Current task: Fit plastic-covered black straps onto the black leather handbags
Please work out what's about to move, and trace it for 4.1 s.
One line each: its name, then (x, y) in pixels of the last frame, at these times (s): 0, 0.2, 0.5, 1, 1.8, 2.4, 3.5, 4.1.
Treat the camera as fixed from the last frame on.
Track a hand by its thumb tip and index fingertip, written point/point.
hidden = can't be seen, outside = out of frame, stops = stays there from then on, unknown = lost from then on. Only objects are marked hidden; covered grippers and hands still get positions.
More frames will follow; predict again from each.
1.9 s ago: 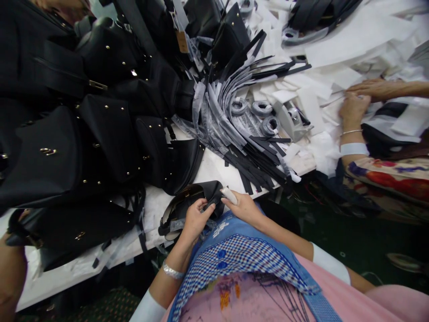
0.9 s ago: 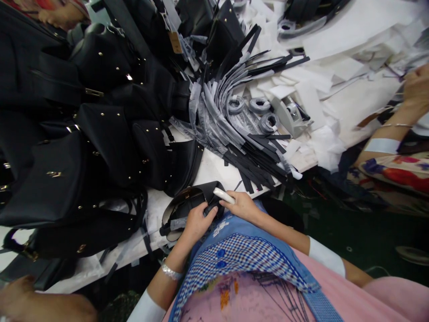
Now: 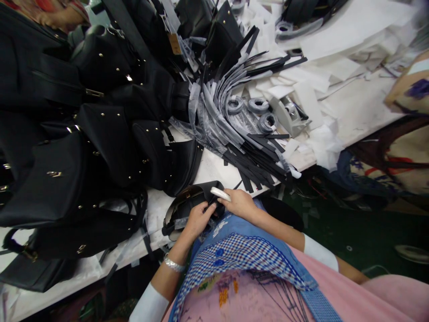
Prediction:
plastic-covered black strap: (181, 223) (181, 223) (181, 224) (181, 223) (183, 221) (193, 216) (180, 192) (187, 193)
small white hand tool: (221, 194) (220, 194) (226, 194) (229, 195) (229, 193) (209, 156) hidden hidden
left hand: (216, 204)/(215, 214) (216, 204)/(215, 214) (217, 204)/(214, 215) (216, 205)/(212, 215) (215, 204)/(211, 216) (210, 219)/(208, 204) (147, 215)/(158, 218) (167, 217)/(168, 211)
right hand: (220, 200)/(223, 198) (220, 200)/(223, 198) (225, 199)/(224, 194) (224, 201)/(224, 204) (219, 201)/(221, 204) (214, 186)/(203, 176) (219, 172)/(217, 167) (224, 169)/(220, 167)

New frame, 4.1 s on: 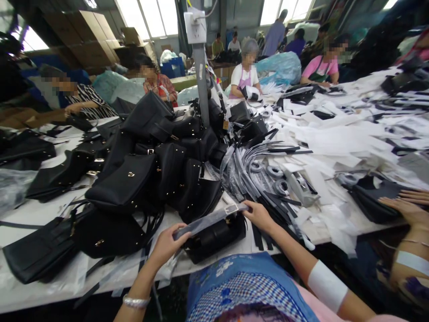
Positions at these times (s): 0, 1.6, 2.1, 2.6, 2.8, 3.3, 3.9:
black leather handbag: (216, 237) hidden hidden (273, 217) (258, 221) (248, 237) (247, 238)
plastic-covered black strap: (210, 219) hidden hidden (263, 197) (244, 189) (234, 219) (237, 223)
small white wrapping piece: hidden hidden hidden (275, 216) (272, 210) (255, 225) (245, 226)
right hand: (243, 210)/(239, 208) (289, 190)/(282, 184) (287, 186)/(285, 184) (277, 214)/(275, 224) (273, 211)/(269, 219) (255, 232)/(250, 225) (246, 230)/(240, 229)

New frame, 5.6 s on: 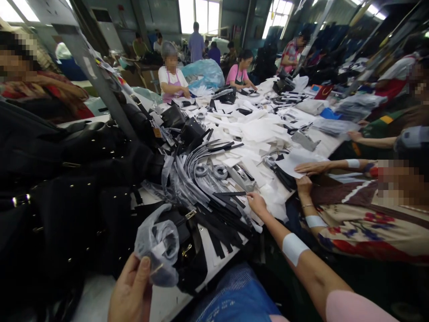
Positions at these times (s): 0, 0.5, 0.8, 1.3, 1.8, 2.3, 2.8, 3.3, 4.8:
black leather handbag: (184, 255) (184, 251) (183, 249) (183, 246) (180, 253) (178, 259) (175, 265) (172, 264) (169, 281)
plastic-covered black strap: (158, 243) (161, 247) (163, 250) (166, 253) (163, 260) (158, 265) (158, 267) (161, 270) (161, 281)
flat black and tan strip: (230, 194) (230, 196) (230, 194) (231, 193) (230, 191) (229, 189) (206, 203) (197, 244) hidden

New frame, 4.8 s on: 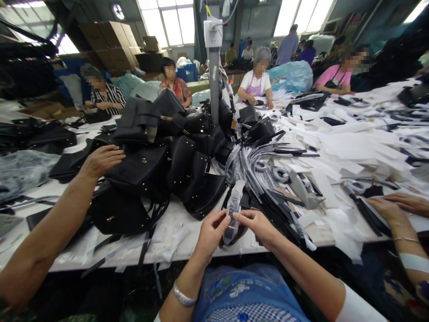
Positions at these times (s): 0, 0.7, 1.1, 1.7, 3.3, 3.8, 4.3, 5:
plastic-covered black strap: (233, 210) (230, 212) (233, 208) (229, 210) (225, 206) (226, 206) (227, 206) (239, 202)
flat black and tan strip: hidden (248, 230) (262, 217) (285, 197) stops
small white wrapping piece: hidden hidden (229, 216) (225, 220) (228, 213) (229, 212) (230, 212) (239, 210)
right hand: (235, 214)/(237, 225) (241, 213)/(232, 216) (232, 217)/(228, 211) (228, 221)/(229, 218) (318, 191)/(316, 193) (327, 192)/(323, 194) (324, 202)/(323, 208) (243, 212)/(243, 207)

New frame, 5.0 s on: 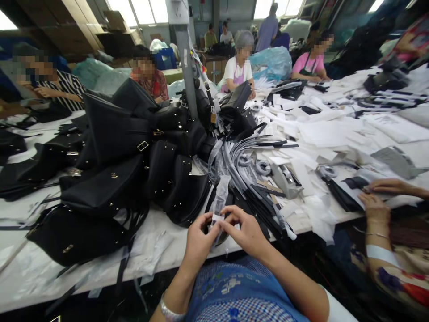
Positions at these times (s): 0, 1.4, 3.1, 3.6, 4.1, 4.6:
black leather handbag: (220, 215) (222, 214) (305, 88) (305, 110) stops
plastic-covered black strap: (220, 206) (221, 207) (334, 47) (303, 120) stops
black leather handbag: (191, 199) (191, 199) (191, 199) (191, 197) (194, 202) (220, 208)
left hand: (220, 222)/(217, 214) (213, 220)/(213, 219) (195, 205)/(195, 205) (179, 202)/(176, 201) (175, 200)/(174, 198) (180, 199)/(188, 193)
right hand: (221, 222)/(221, 215) (216, 223)/(224, 225) (323, 46)/(318, 44) (202, 181)/(205, 176) (202, 188)/(213, 178) (238, 206)/(239, 196)

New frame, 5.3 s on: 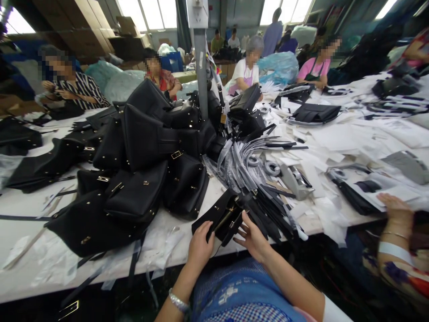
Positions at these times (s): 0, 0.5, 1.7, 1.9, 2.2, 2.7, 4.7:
black leather handbag: (220, 217) (223, 223) (225, 222) (223, 218) (222, 223) (224, 219) (209, 218)
left hand: (214, 233)/(214, 221) (217, 217)/(226, 221) (233, 226)/(239, 225) (245, 223)/(245, 224) (235, 232)/(239, 232) (231, 250)/(236, 246) (214, 257)/(219, 233)
right hand: (244, 213)/(240, 208) (235, 239)/(249, 217) (249, 211)/(243, 212) (248, 200)/(240, 202) (249, 205)/(244, 204) (244, 216)/(243, 202) unknown

